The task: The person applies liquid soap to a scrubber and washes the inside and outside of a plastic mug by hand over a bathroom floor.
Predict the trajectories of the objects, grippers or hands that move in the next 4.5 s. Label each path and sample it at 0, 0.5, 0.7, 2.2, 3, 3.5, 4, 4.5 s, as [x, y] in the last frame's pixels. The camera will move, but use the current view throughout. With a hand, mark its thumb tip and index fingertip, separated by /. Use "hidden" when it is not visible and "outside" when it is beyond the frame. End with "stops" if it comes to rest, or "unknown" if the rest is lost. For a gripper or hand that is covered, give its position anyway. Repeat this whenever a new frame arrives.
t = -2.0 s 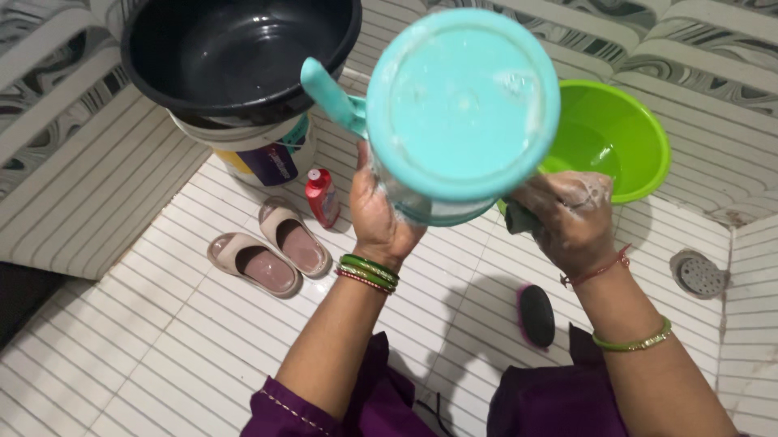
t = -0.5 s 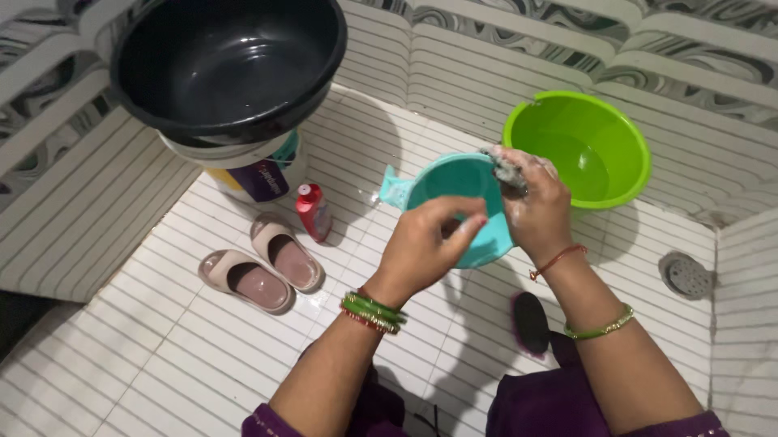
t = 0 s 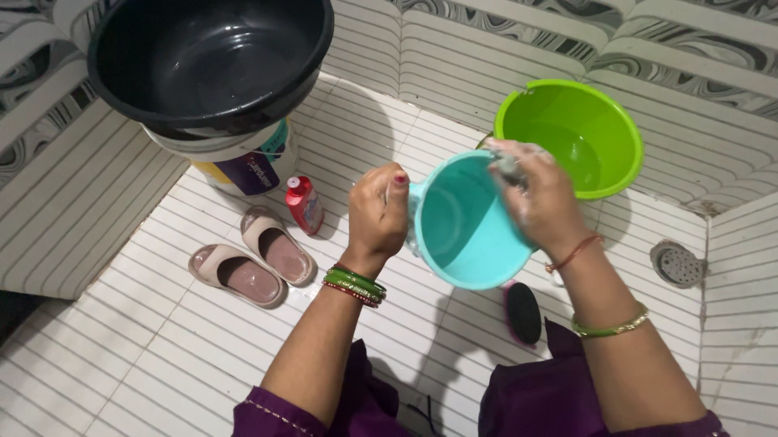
turquoise plastic mug: [472, 221] [460, 238] [456, 251] [468, 226] [480, 237] [466, 249] [429, 190] [433, 169]
soapy dark green scrub pad: [509, 169] [485, 189] [470, 201] [458, 170] [494, 186] [456, 198] [453, 199] [456, 186]
left hand: [403, 172]/[398, 193] [403, 196]/[397, 203] [409, 200]/[402, 207] [400, 187]/[392, 201] [438, 214]/[418, 201] [440, 209]/[437, 202] [428, 198]/[422, 201] [417, 197]/[415, 196]
right hand: [492, 180]/[493, 144] [485, 180]/[476, 173] [464, 195]/[449, 190] [455, 194]/[433, 162] [510, 206]/[479, 164] [468, 201]/[458, 186] [473, 202]/[462, 189] [475, 189]/[466, 174]

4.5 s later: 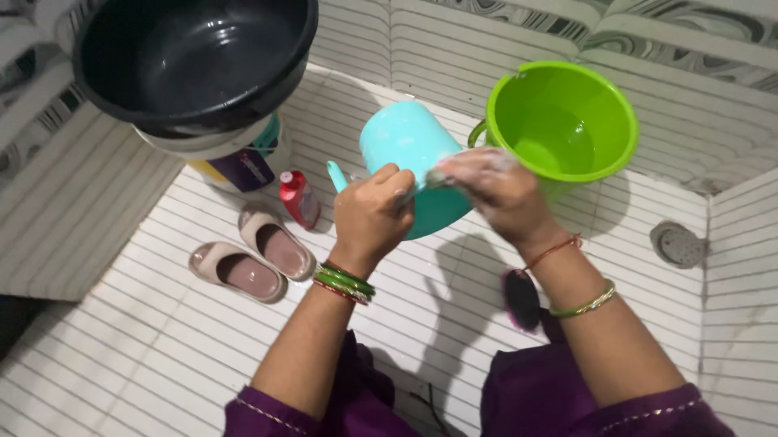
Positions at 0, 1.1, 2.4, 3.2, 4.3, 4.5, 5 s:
turquoise plastic mug: [416, 164] [419, 159] [397, 165] [460, 115] [414, 101] [418, 101] [373, 114]
soapy dark green scrub pad: [439, 180] [448, 184] [434, 199] [505, 191] [454, 200] [493, 174] [486, 165]
left hand: [402, 192]/[399, 192] [413, 188]/[412, 188] [405, 190]/[407, 179] [382, 171]/[431, 176] [333, 158]/[389, 125] [319, 152]/[379, 121] [344, 173]/[376, 153]
right hand: [459, 182]/[448, 167] [466, 172]/[453, 167] [440, 205]/[428, 189] [478, 175]/[467, 166] [436, 211]/[426, 206] [488, 155]/[477, 153] [505, 153]/[497, 139]

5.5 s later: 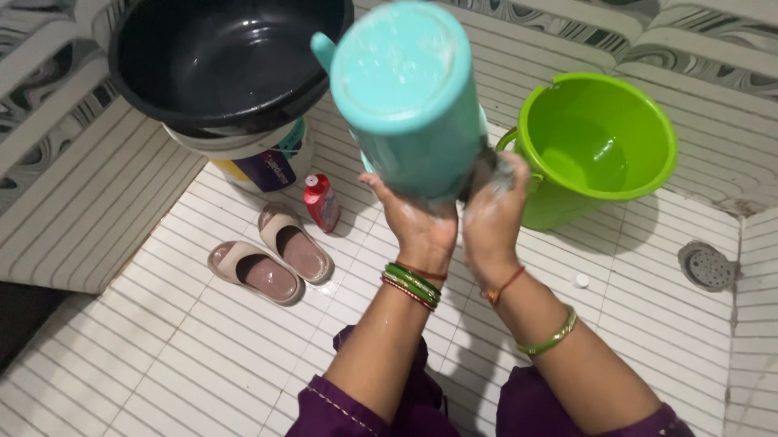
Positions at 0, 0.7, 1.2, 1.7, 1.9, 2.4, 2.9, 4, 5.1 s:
turquoise plastic mug: [411, 102] [425, 108] [433, 122] [461, 137] [480, 126] [452, 120] [427, 118] [419, 135] [479, 247]
soapy dark green scrub pad: [484, 172] [494, 178] [479, 201] [484, 211] [496, 207] [524, 175] [503, 188] [473, 215] [472, 208]
left hand: [359, 173]/[405, 134] [368, 165]/[411, 136] [367, 159]/[403, 130] [378, 160]/[413, 139] [381, 165]/[419, 143] [384, 151]/[428, 135] [391, 158]/[427, 142] [397, 167]/[432, 140] [462, 206]/[461, 193]
right hand: [488, 170]/[494, 149] [477, 176]/[467, 163] [470, 210]/[463, 178] [479, 173]/[470, 172] [494, 179]/[480, 176] [521, 150]/[505, 155] [496, 176]/[491, 164] [469, 207]/[470, 165] [468, 202]/[468, 188]

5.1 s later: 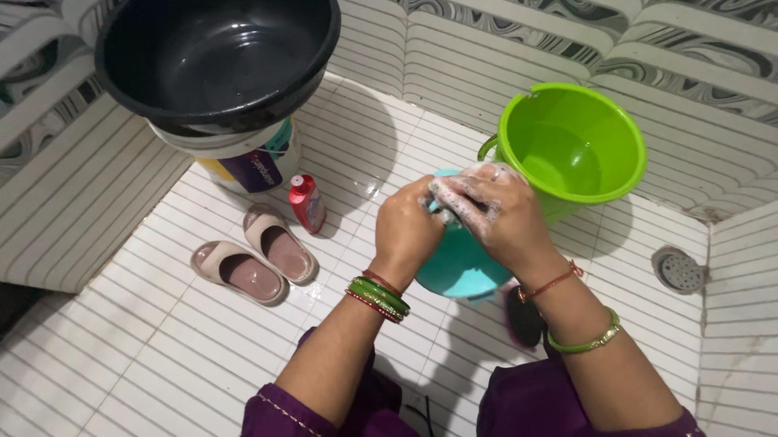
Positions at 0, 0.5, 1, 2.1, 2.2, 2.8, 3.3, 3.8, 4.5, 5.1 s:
turquoise plastic mug: [459, 243] [446, 220] [446, 208] [442, 204] [428, 178] [424, 152] [438, 172] [419, 158] [422, 157] [423, 130]
soapy dark green scrub pad: [450, 204] [457, 203] [485, 196] [479, 205] [493, 204] [469, 214] [489, 185] [481, 184] stops
left hand: [443, 204]/[441, 191] [435, 213]/[431, 205] [421, 214]/[410, 209] [433, 205]/[429, 184] [422, 200]/[423, 183] [437, 198]/[436, 188] [412, 190]/[408, 175] [407, 194]/[403, 187] [420, 203]/[417, 202] [426, 194]/[428, 203]
right hand: [446, 199]/[445, 185] [465, 193]/[466, 181] [488, 184]/[484, 172] [475, 203]/[471, 189] [486, 185]/[484, 176] [466, 209]/[463, 196] [489, 179]/[490, 160] [487, 176]/[489, 164] [479, 179]/[477, 175] [496, 178]/[494, 151]

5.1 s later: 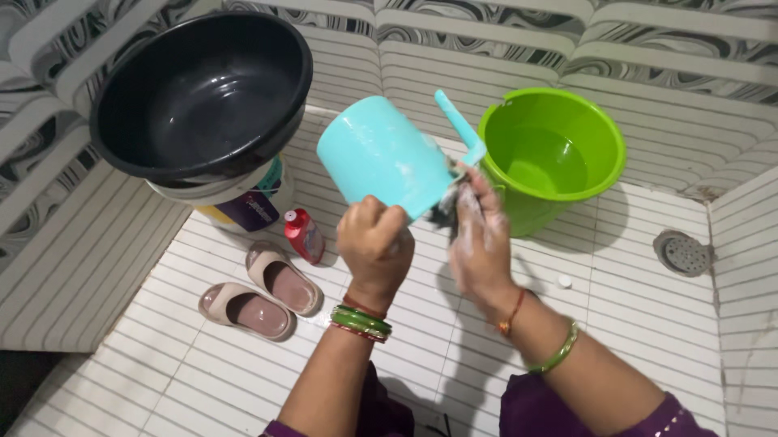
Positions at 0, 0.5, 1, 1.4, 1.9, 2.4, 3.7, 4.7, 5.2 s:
turquoise plastic mug: [387, 158] [448, 127] [365, 164] [396, 178] [397, 155] [401, 148] [387, 157] [420, 195] [420, 179]
soapy dark green scrub pad: [447, 206] [500, 188] [426, 227] [479, 200] [459, 203] [420, 234] [422, 252] [421, 213] [420, 205]
left hand: [397, 218]/[399, 227] [396, 202]/[354, 168] [354, 198]/[371, 177] [362, 190]/[379, 180] [344, 194]/[362, 170] [323, 192]/[354, 173] [374, 190]/[387, 173] [431, 234]/[432, 200] [433, 243]/[429, 199]
right hand: [463, 195]/[458, 170] [514, 150]/[498, 131] [437, 211]/[434, 190] [480, 167]/[460, 164] [468, 171]/[439, 169] [437, 207]/[419, 193] [428, 223]/[409, 229] [437, 216]/[426, 190] [440, 205]/[426, 190]

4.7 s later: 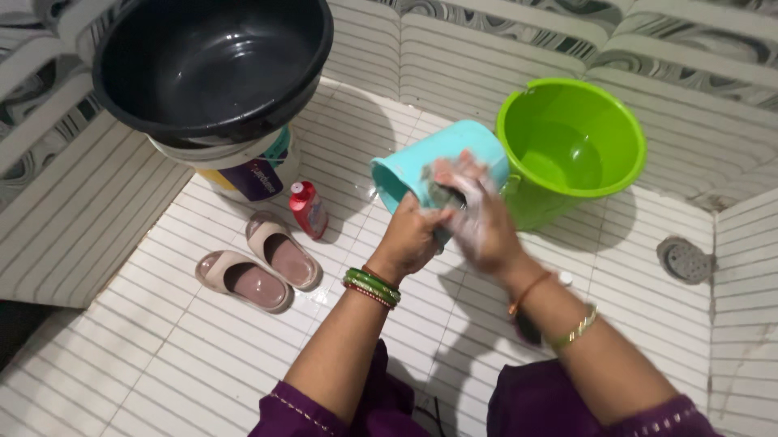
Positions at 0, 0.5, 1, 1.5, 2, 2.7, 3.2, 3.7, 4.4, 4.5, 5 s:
turquoise plastic mug: [440, 172] [442, 155] [442, 159] [432, 158] [430, 154] [424, 147] [448, 145] [446, 169] [426, 154] [425, 155] [421, 146]
soapy dark green scrub pad: [442, 189] [443, 181] [449, 177] [471, 155] [479, 149] [449, 177] [470, 160] [440, 182] [439, 193] [463, 164] [434, 185]
left hand: [448, 213]/[451, 178] [450, 222]/[449, 177] [449, 227]/[453, 182] [445, 227]/[444, 185] [436, 220]/[439, 174] [428, 214]/[430, 166] [439, 227]/[454, 177] [444, 222]/[445, 181] [456, 227]/[460, 210] [458, 230]/[465, 202] [446, 225]/[453, 194]
right hand: [458, 194]/[451, 165] [463, 182]/[451, 165] [461, 180]/[449, 163] [470, 174]/[455, 152] [474, 176]/[451, 160] [471, 183]/[448, 159] [479, 192]/[448, 167] [446, 212]/[423, 188] [461, 204]/[442, 187] [479, 173]/[461, 158] [471, 195]/[437, 173]

